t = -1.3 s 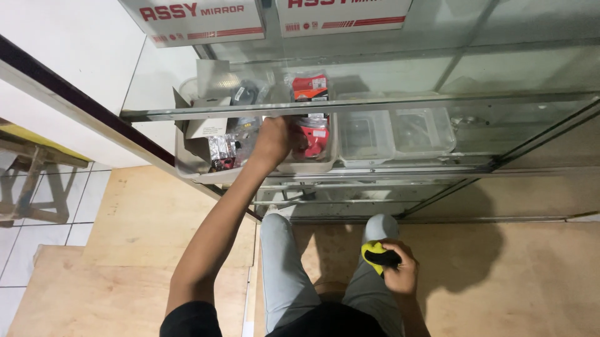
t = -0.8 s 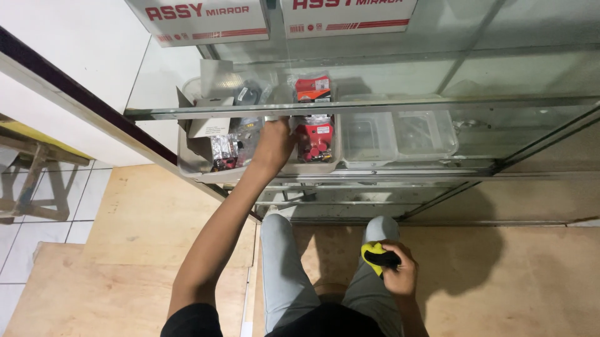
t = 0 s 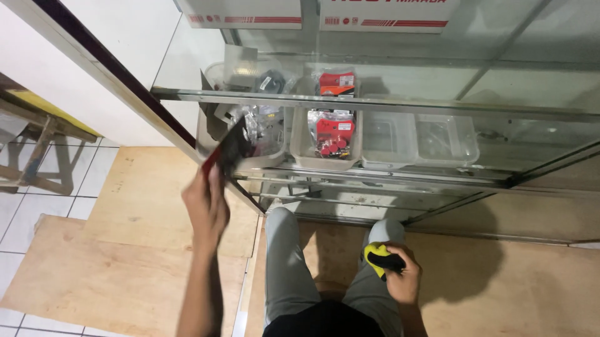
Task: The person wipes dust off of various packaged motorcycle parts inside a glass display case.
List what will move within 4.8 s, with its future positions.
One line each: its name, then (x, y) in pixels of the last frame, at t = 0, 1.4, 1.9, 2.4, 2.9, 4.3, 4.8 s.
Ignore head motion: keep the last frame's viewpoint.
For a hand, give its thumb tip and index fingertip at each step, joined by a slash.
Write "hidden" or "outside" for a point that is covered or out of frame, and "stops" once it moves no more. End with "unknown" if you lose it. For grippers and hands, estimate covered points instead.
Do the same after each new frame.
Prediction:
black and red blister pack: (228, 150) (317, 233) (323, 240) (327, 241) (323, 241) (329, 233) (330, 203)
yellow and black cleaning cloth: (382, 259) (374, 202) (377, 197) (351, 208) (336, 221) (347, 221) (378, 203)
left hand: (214, 167)/(217, 155) (300, 245)/(308, 228) (306, 254)/(315, 237) (292, 245)/(318, 225) (294, 240)/(323, 221) (322, 247)/(332, 210) (311, 187)/(330, 178)
right hand: (383, 262)/(388, 248) (373, 217)/(372, 204) (375, 214)/(374, 202) (354, 225)/(348, 214) (338, 235)/(337, 230) (345, 232)/(349, 227) (384, 212)/(380, 203)

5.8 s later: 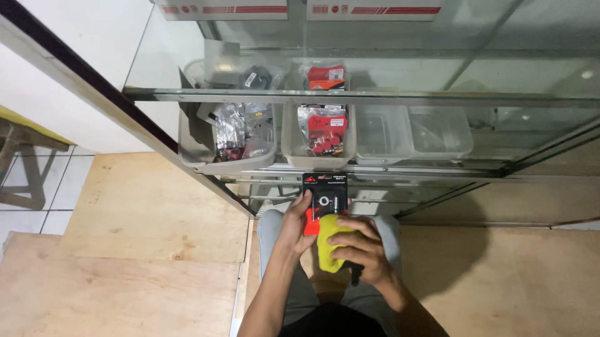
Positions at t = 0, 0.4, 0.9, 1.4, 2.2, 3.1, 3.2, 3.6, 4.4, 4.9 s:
black and red blister pack: (324, 200) (327, 210) (331, 218) (336, 227) (332, 204) (325, 229) (331, 242) (321, 228) (307, 212) (314, 218)
yellow and black cleaning cloth: (332, 243) (374, 213) (369, 203) (364, 189) (318, 237) (371, 209) (335, 228) (371, 202) (343, 235) (330, 227)
left hand: (308, 189)/(326, 178) (310, 194)/(330, 190) (298, 199)/(332, 200) (303, 202)/(338, 203) (299, 211)/(328, 213) (310, 218)/(319, 199) (324, 226)/(327, 201) (304, 215)/(312, 198) (290, 207)/(302, 190) (293, 211)/(315, 202)
right hand: (337, 257)/(336, 253) (379, 220)/(378, 218) (380, 209)/(374, 204) (368, 196)/(365, 192) (330, 248)/(325, 242) (373, 212)/(380, 195) (349, 239)/(344, 221) (376, 205)/(376, 189) (339, 238)/(340, 228) (335, 246)/(331, 234)

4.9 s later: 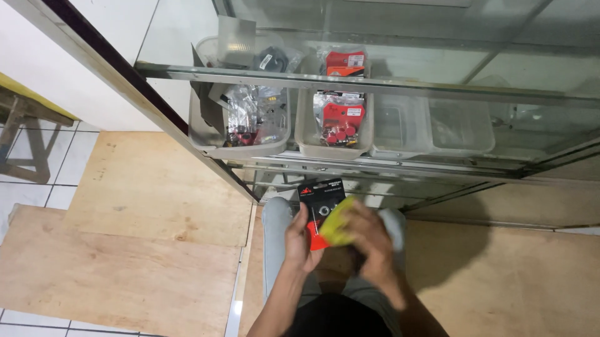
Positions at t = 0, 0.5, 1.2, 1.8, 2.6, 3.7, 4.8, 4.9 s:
black and red blister pack: (322, 212) (326, 219) (344, 218) (342, 213) (332, 245) (330, 232) (338, 249) (322, 241)
yellow and black cleaning cloth: (339, 223) (366, 207) (322, 258) (324, 251) (377, 213) (334, 277) (365, 203) (341, 249)
left hand: (301, 204)/(324, 196) (299, 202)/(324, 196) (298, 208)/(339, 210) (301, 215)/(339, 220) (323, 235)/(332, 209) (304, 217)/(331, 209) (305, 222)/(343, 226) (298, 217)/(338, 217)
right hand: (344, 242)/(340, 230) (370, 224)/(364, 213) (334, 269)/(330, 263) (331, 272)/(327, 263) (393, 229)/(380, 219) (344, 302)/(340, 295) (365, 218)/(365, 210) (357, 274)/(353, 261)

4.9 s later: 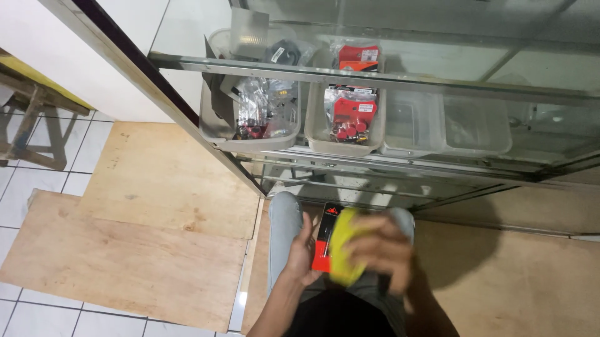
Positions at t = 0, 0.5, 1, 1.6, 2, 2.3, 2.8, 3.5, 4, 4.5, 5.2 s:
black and red blister pack: (326, 238) (342, 247) (336, 247) (327, 241) (322, 235) (334, 247) (308, 216) (324, 212) (323, 210) (324, 220) (326, 232)
yellow and black cleaning cloth: (345, 247) (360, 189) (356, 204) (355, 239) (354, 281) (384, 200) (319, 300) (331, 302) (321, 282) (344, 255) (342, 258)
left hand: (303, 214)/(343, 215) (310, 223)/(342, 222) (314, 227)/(333, 221) (306, 220)/(329, 216) (298, 215)/(320, 206) (312, 225)/(336, 219) (279, 207)/(298, 191) (292, 215)/(315, 195) (292, 218)/(319, 200) (298, 214)/(323, 204) (298, 214)/(331, 210)
right hand: (361, 273)/(356, 259) (353, 202)/(360, 189) (366, 212)/(360, 207) (375, 263)/(362, 248) (404, 322)/(362, 296) (392, 213)/(386, 210) (324, 315)/(327, 301) (379, 319)/(347, 312) (333, 289)/(330, 282) (352, 278)/(354, 266) (370, 289)/(351, 269)

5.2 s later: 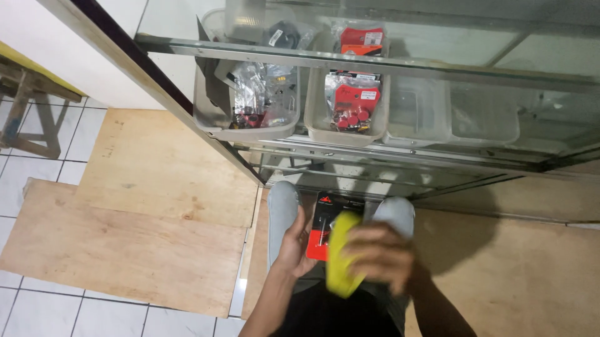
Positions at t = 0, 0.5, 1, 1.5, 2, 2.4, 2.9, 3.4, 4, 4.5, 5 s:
black and red blister pack: (326, 227) (343, 237) (344, 241) (345, 243) (324, 231) (315, 220) (313, 208) (316, 206) (321, 221) (332, 229) (345, 227)
yellow and black cleaning cloth: (343, 254) (370, 196) (378, 180) (357, 191) (370, 203) (351, 231) (351, 215) (328, 260) (338, 247) (332, 254) (323, 267)
left hand: (298, 208)/(332, 204) (300, 208)/(339, 197) (303, 210)/(347, 200) (316, 217)/(359, 220) (318, 244)/(324, 200) (311, 229)/(313, 194) (303, 213)/(315, 192) (299, 215)/(303, 189) (300, 213)/(325, 208) (298, 215)/(337, 213) (297, 213)/(346, 213)
right hand: (372, 285)/(352, 265) (376, 211)/(375, 202) (383, 189)/(379, 180) (365, 200)/(363, 188) (377, 211)/(380, 192) (348, 237)/(352, 219) (353, 224)/(356, 216) (336, 284)/(335, 271) (344, 264)/(343, 260) (342, 271)/(339, 269) (330, 290)/(328, 283)

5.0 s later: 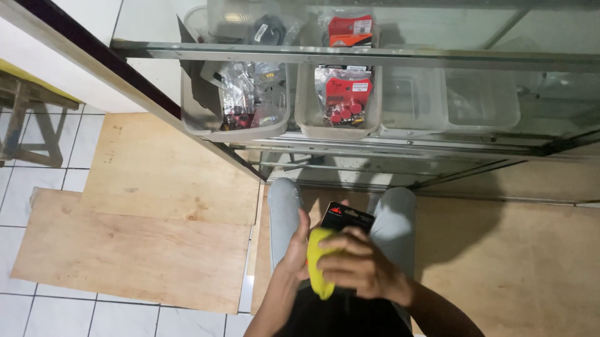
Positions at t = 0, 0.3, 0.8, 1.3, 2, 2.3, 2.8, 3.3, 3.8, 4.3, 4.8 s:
black and red blister pack: (345, 221) (336, 244) (340, 245) (316, 214) (310, 201) (312, 201) (326, 195) (300, 203) (306, 217) (326, 227) (332, 237)
yellow and black cleaning cloth: (322, 262) (368, 193) (388, 197) (331, 275) (342, 263) (363, 215) (351, 233) (320, 268) (346, 238) (359, 200) (378, 183)
left hand: (296, 209)/(346, 207) (298, 215)/(347, 211) (328, 229)/(345, 211) (291, 205)/(302, 183) (285, 205)/(295, 182) (293, 207)/(301, 183) (306, 199)/(289, 177) (254, 200)/(295, 167) (258, 209)/(311, 184) (284, 203)/(341, 200) (306, 205)/(351, 210)
right hand: (331, 285)/(328, 278) (373, 201)/(373, 197) (393, 198)/(395, 195) (337, 289)/(342, 271) (351, 257)/(352, 235) (364, 223)/(364, 211) (346, 241)/(354, 222) (325, 291)/(327, 275) (340, 261)/(344, 250) (354, 221)/(353, 215) (370, 200)/(373, 190)

